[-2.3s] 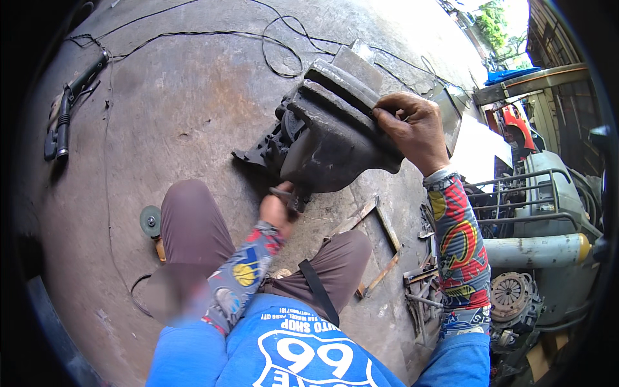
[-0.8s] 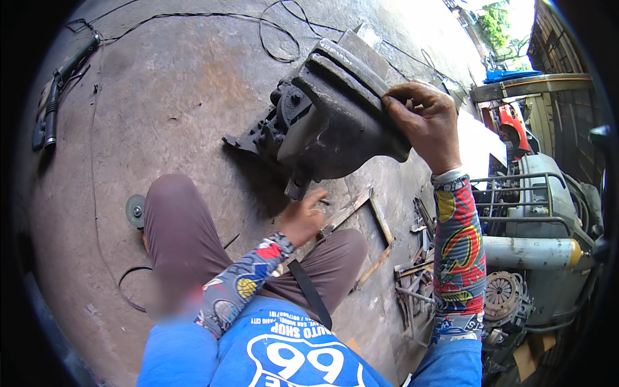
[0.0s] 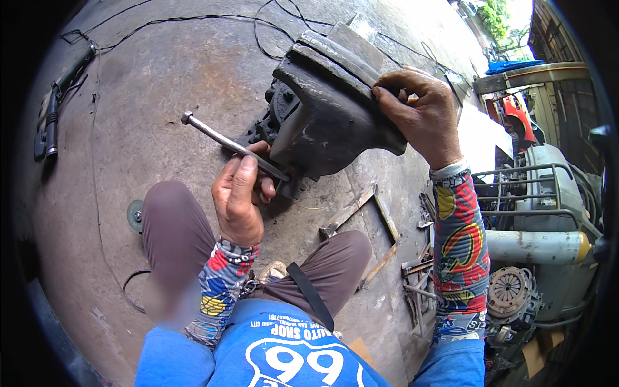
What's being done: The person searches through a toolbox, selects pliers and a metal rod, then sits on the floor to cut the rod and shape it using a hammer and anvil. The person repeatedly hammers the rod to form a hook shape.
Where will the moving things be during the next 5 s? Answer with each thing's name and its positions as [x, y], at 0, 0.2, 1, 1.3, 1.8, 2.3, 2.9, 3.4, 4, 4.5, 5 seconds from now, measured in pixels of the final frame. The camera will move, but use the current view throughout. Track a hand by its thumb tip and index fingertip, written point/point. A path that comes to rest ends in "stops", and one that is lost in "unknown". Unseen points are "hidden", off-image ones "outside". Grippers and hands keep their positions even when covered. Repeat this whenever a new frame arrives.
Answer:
steel vise handle bar: [235, 147] [236, 147] [237, 151] [242, 159] [249, 148] [235, 156] [244, 142] hidden hidden [262, 119] hidden
small metal pin: hidden hidden hidden hidden hidden [442, 113] hidden hidden [423, 120] [425, 119] [428, 116]
left hand: [246, 157]/[263, 148] [238, 154]/[262, 144] [204, 126]/[215, 122] [212, 136]/[222, 134] [181, 91]/[214, 130] [173, 82]/[183, 107] [210, 48]/[220, 72] [276, 46]/[270, 87] [292, 41]/[293, 88] [244, 56]/[255, 84] [242, 77]/[241, 96]
right hand: [382, 90]/[381, 86] [384, 93]/[379, 85] [379, 95]/[380, 89] [381, 93]/[382, 90] [429, 86]/[424, 86] [449, 117]/[445, 111] [440, 123]/[437, 120] [437, 120]/[439, 122] [424, 123]/[428, 122] [432, 119]/[432, 121] [432, 111]/[433, 122]

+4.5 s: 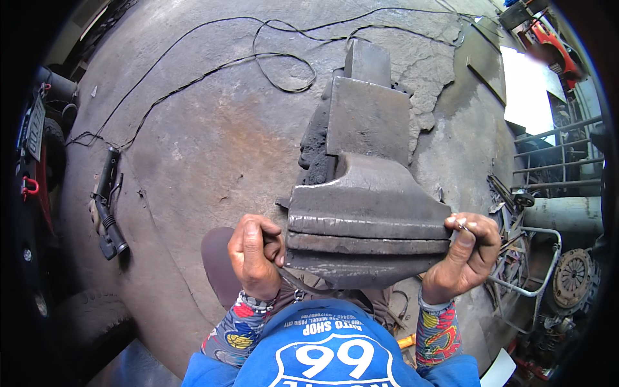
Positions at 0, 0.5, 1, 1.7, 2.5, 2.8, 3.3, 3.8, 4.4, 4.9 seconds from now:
steel vise handle bar: [293, 281] hidden hidden hidden [282, 278] [280, 273] [282, 282] [285, 293] [313, 254] [316, 258]
small metal pin: [461, 227] [463, 231] [483, 245] [485, 244] [487, 244] [478, 238] hidden hidden hidden hidden
left hand: [248, 220]/[274, 231] [259, 231]/[268, 240] [245, 236]/[255, 242] [239, 227]/[254, 233] [243, 229]/[255, 245] [231, 224]/[247, 243] [259, 281]/[260, 293] [235, 239]/[244, 260] [271, 226]/[280, 233] [270, 225]/[280, 233]
right hand: [468, 229]/[469, 225] [466, 233]/[470, 231] [484, 246]/[486, 238] [487, 247]/[488, 238] [485, 250]/[490, 239] [478, 243]/[485, 234] [462, 225]/[468, 224] [345, 221]/[345, 218] [326, 222]/[324, 220] [329, 221]/[322, 219]

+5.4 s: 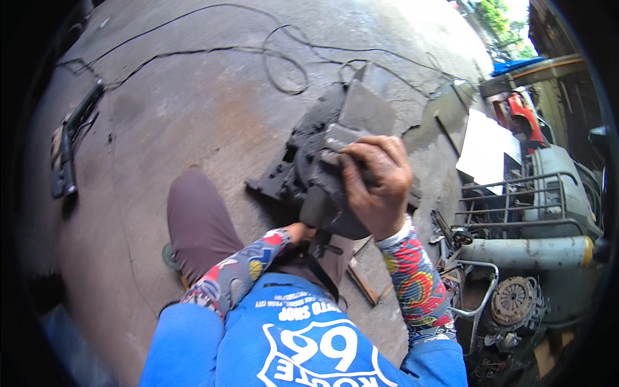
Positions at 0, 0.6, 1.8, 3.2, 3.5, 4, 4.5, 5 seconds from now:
steel vise handle bar: [324, 246] [303, 244] [326, 257] hidden hidden [309, 238] stops
left hand: [313, 234]/[313, 237] [346, 240]/[344, 267] [391, 294]/[373, 292] [396, 290]/[391, 280] [389, 282]/[381, 273] [312, 224]/[312, 222] [247, 241]/[242, 242] [253, 260]/[249, 253]
right hand: [349, 157]/[353, 151] [343, 162]/[346, 154] [345, 158]/[348, 151] [336, 163]/[342, 157] [393, 170]/[394, 145] [407, 258]/[413, 251] [365, 272]/[362, 269] [342, 310]/[343, 308]

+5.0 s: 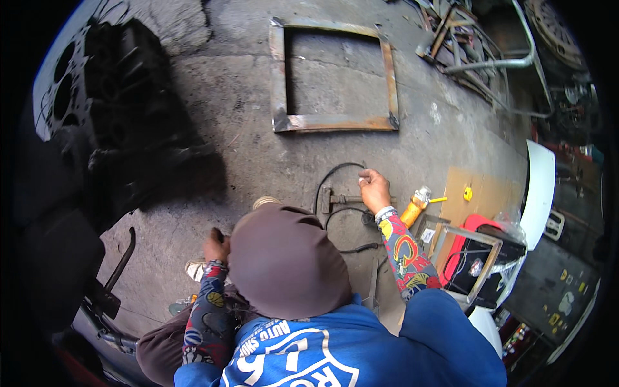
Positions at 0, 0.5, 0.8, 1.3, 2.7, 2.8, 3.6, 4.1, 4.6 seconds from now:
wooden-handled hammer: [340, 199] [337, 190] [354, 82] hidden hidden hidden [136, 345] [123, 360] [118, 361]
left hand: [225, 234]/[219, 231] [212, 229]/[216, 220] [209, 273]/[234, 256] unknown
right hand: [359, 179]/[360, 174] [342, 202]/[350, 190] [344, 70]/[333, 69] unknown

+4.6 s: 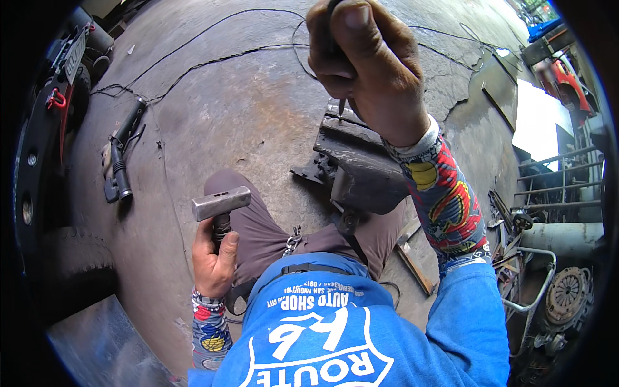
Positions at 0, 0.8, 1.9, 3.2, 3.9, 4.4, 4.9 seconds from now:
black pointed steel peg with hook: [339, 58] [333, 55] [325, 59] [335, 56] [329, 60] [325, 59] [337, 53]
right hand: [363, 4]/[326, 42] [355, 8]/[323, 44] [347, 22]/[314, 56] [329, 31]/[302, 62] [349, 23]/[304, 53] [340, 22]/[300, 52] [321, 34]/[297, 48]

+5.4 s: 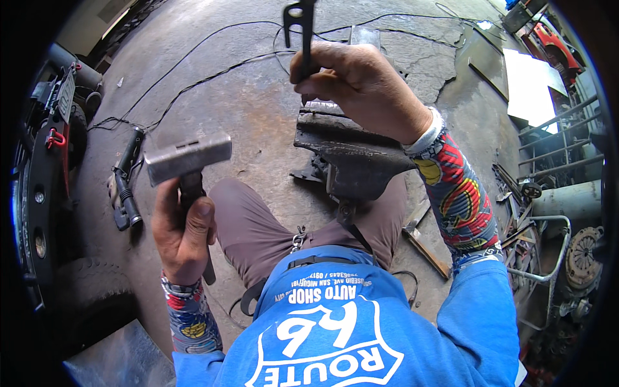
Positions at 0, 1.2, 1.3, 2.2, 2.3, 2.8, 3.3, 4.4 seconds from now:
wooden-handled hammer: [192, 186] [143, 64] [140, 61] [127, 50] [129, 51] [142, 45] [111, 51] [112, 110]
black pointed steel peg with hook: [307, 48] [297, 54] [293, 55] [293, 51] [292, 51] [284, 60] [277, 61] [252, 84]
left hand: [202, 205]/[179, 159] [144, 90]/[152, 33] [139, 90]/[148, 33] [117, 103]/[127, 46] [115, 102]/[124, 44] [122, 90]/[132, 32] [113, 80]/[126, 29] [118, 147]/[117, 100]
right hand: [300, 85]/[293, 77] [300, 88]/[289, 72] [298, 89]/[289, 72] [295, 84]/[286, 68] [297, 84]/[290, 71] [294, 89]/[291, 82] [291, 95]/[280, 78] [280, 102]/[263, 90]

